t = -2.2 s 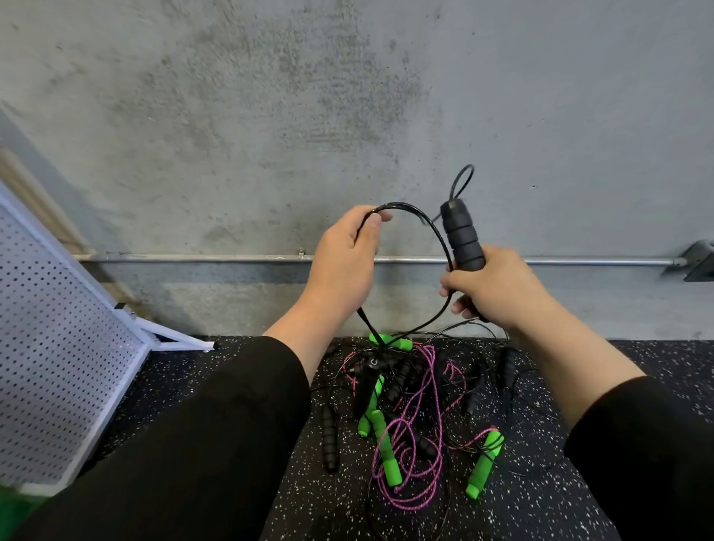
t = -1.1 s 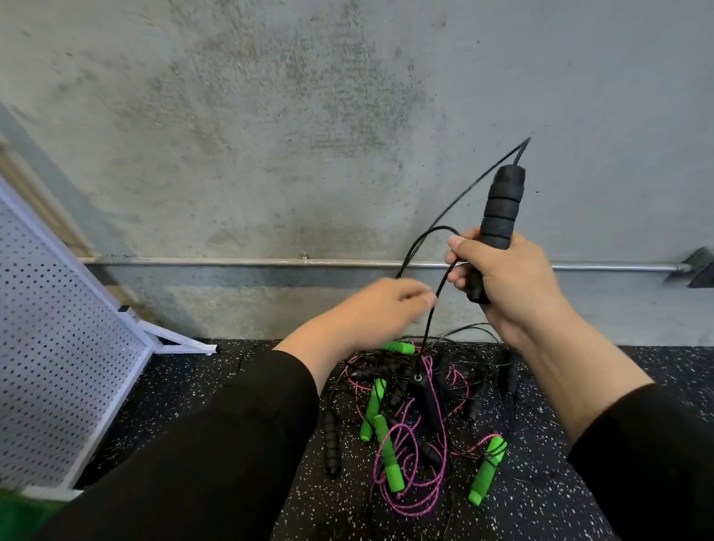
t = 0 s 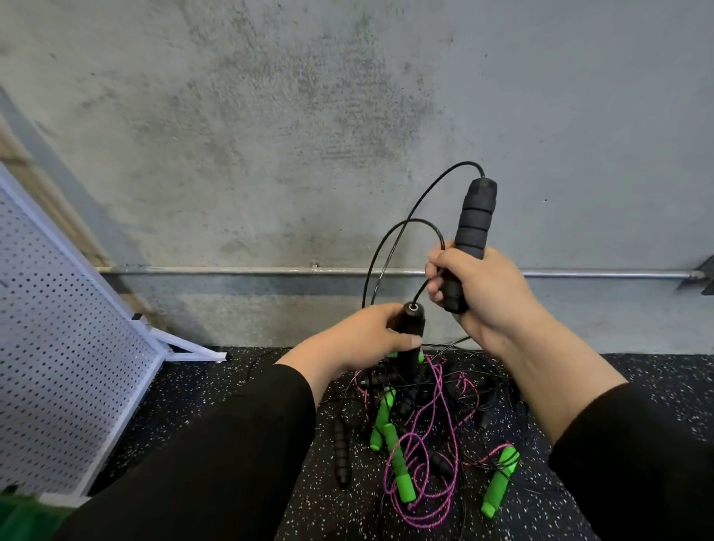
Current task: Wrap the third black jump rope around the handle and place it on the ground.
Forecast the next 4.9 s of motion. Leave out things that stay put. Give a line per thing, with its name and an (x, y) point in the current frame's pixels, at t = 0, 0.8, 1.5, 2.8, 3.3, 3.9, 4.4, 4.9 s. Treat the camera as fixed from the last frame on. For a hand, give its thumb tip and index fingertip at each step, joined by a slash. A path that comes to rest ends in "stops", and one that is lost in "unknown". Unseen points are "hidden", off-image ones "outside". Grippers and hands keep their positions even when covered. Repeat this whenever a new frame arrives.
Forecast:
black jump rope with foam handles: (452, 262) (403, 288) (414, 286) (419, 258) (399, 279) (423, 284) (434, 274) (406, 278)
left hand: (420, 340)/(419, 323) (390, 262)/(393, 273) (375, 225)/(382, 280) (389, 286)/(391, 304) (393, 253)/(388, 284) (400, 262)/(398, 289) (396, 259)/(405, 306) (384, 241)/(398, 282)
right hand: (429, 255)/(437, 256) (395, 294)/(392, 287) (424, 267)/(376, 289) (428, 262)/(419, 244) (391, 307)/(393, 260) (416, 296)/(418, 273) (433, 298)/(436, 245) (421, 308)/(397, 255)

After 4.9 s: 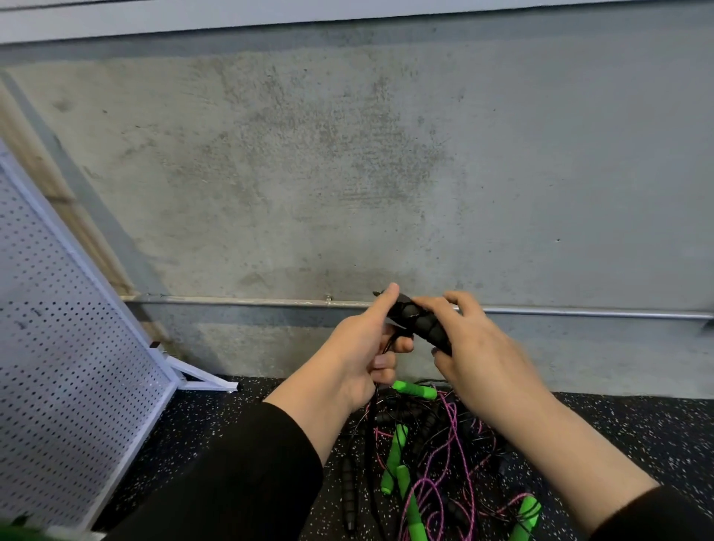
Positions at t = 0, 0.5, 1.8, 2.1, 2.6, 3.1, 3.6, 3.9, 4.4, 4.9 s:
black jump rope with foam handles: (419, 320) (452, 341) (430, 335) (443, 325) (448, 295) (412, 318) (421, 309) (436, 281) (441, 275) (416, 294)
left hand: (399, 284)/(412, 323) (423, 306)/(426, 323) (408, 294)/(404, 325) (411, 286)/(406, 320) (414, 291)/(434, 335) (406, 291)/(404, 331) (414, 297)/(401, 322) (412, 280)/(421, 316) (417, 294)/(429, 314) (416, 283)/(402, 313)
right hand: (435, 350)/(411, 298) (447, 306)/(425, 336) (429, 308)/(427, 319) (468, 314)/(421, 335) (466, 300)/(448, 292) (411, 344)/(404, 293) (455, 300)/(411, 332) (470, 282)/(430, 300) (463, 290)/(470, 268) (421, 314)/(439, 296)

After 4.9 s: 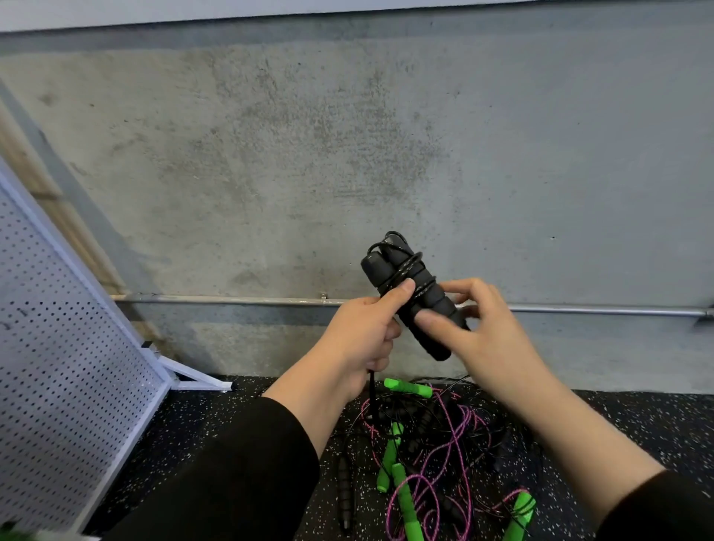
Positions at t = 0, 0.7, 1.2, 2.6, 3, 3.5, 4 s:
black jump rope with foam handles: (413, 292) (432, 295) (417, 340) (424, 310) (433, 307) (446, 278) (420, 307)
left hand: (413, 281)/(398, 312) (413, 303)/(407, 354) (416, 324)/(406, 368) (415, 288)/(410, 329) (413, 281)/(408, 319) (411, 278)/(425, 321) (412, 282)/(414, 320)
right hand: (418, 312)/(436, 294) (459, 306)/(443, 304) (417, 385)/(446, 330) (425, 342)/(439, 297) (455, 290)/(416, 317) (469, 278)/(450, 278) (413, 341)/(430, 294)

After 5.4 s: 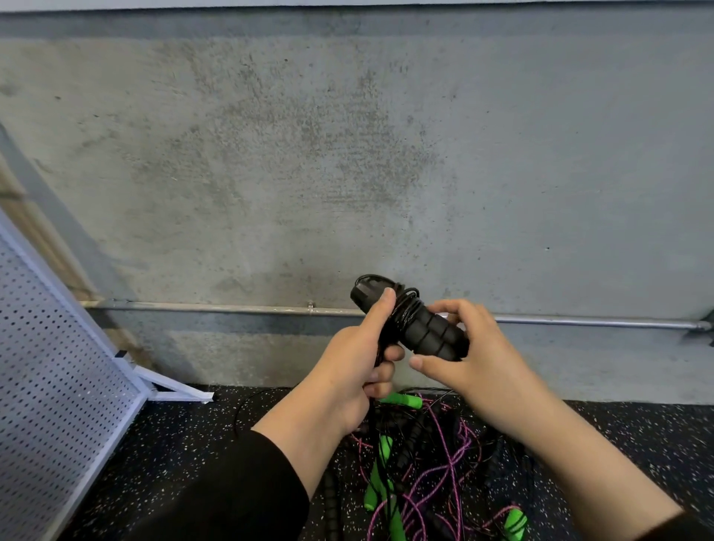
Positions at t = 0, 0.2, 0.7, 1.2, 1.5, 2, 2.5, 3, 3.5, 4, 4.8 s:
black jump rope with foam handles: (411, 319) (413, 315) (433, 290) (406, 317) (402, 317) (422, 309) (424, 318) (424, 318) (432, 304) (414, 327) (432, 336)
left hand: (397, 290)/(401, 332) (395, 282)/(401, 323) (398, 288)/(439, 339) (382, 283)/(416, 328) (388, 289)/(399, 331) (402, 292)/(411, 333) (391, 289)/(406, 342) (398, 294)/(396, 332) (399, 297)/(416, 335) (410, 304)/(407, 341) (433, 342)/(420, 355)
right hand: (410, 356)/(427, 308) (460, 300)/(415, 323) (471, 295)/(435, 304) (421, 350)/(416, 322) (419, 328)/(430, 308) (451, 309)/(422, 324) (431, 344)/(439, 301) (451, 296)/(446, 308) (454, 309)/(431, 306) (404, 356)/(423, 311) (433, 336)/(447, 303)

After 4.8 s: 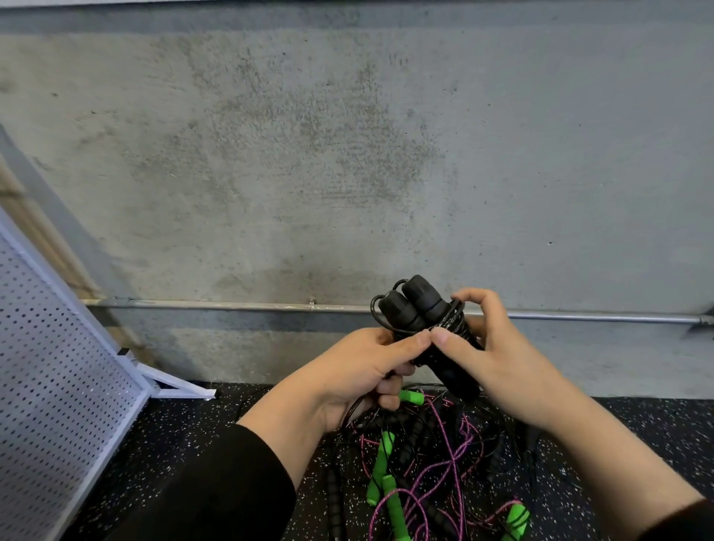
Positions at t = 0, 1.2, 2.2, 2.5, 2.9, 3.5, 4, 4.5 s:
black jump rope with foam handles: (433, 331) (457, 315) (460, 313) (444, 319) (440, 327) (432, 335) (438, 335) (425, 319)
left hand: (434, 337)/(421, 351) (404, 313)/(442, 296) (400, 305)/(409, 292) (400, 306)/(409, 293) (393, 303)/(392, 260) (411, 306)/(425, 302) (413, 311)/(423, 290) (419, 306)/(430, 312)
right hand: (434, 331)/(448, 298) (441, 303)/(462, 290) (460, 289)/(458, 288) (449, 301)/(442, 296) (432, 312)/(438, 303) (402, 345)/(415, 319) (423, 338)/(423, 310) (405, 351)/(436, 282)

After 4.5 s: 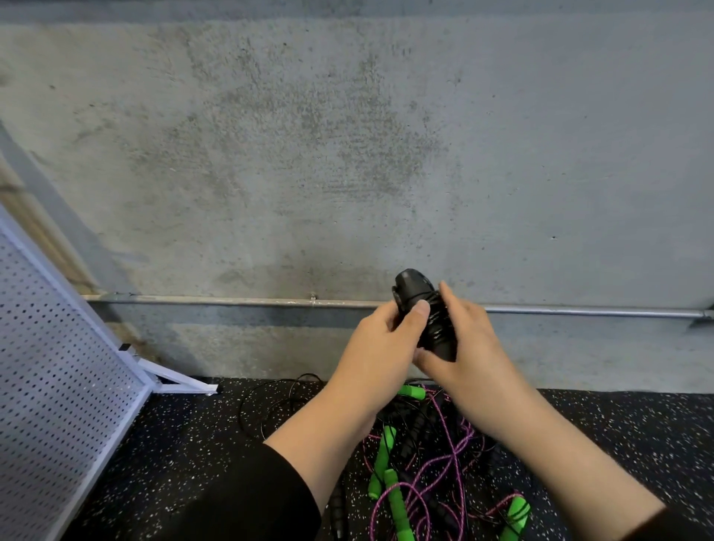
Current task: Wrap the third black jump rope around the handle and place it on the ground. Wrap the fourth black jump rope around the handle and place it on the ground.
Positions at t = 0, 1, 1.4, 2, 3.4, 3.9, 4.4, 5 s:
black jump rope with foam handles: (428, 313) (276, 414) (245, 396) (234, 410) (269, 513) (270, 527) (269, 534) (280, 540)
left hand: (422, 301)/(434, 306) (277, 382)/(277, 367) (243, 363)/(257, 364) (242, 369)/(255, 368) (265, 512)/(277, 500) (269, 516)/(273, 521) (264, 519)/(267, 515) (290, 410)/(292, 416)
right hand: (408, 345)/(439, 276) (277, 388)/(295, 369) (247, 380)/(278, 344) (229, 390)/(242, 369) (279, 509)/(289, 495) (274, 525)/(288, 508) (279, 521)/(289, 509) (320, 482)/(326, 480)

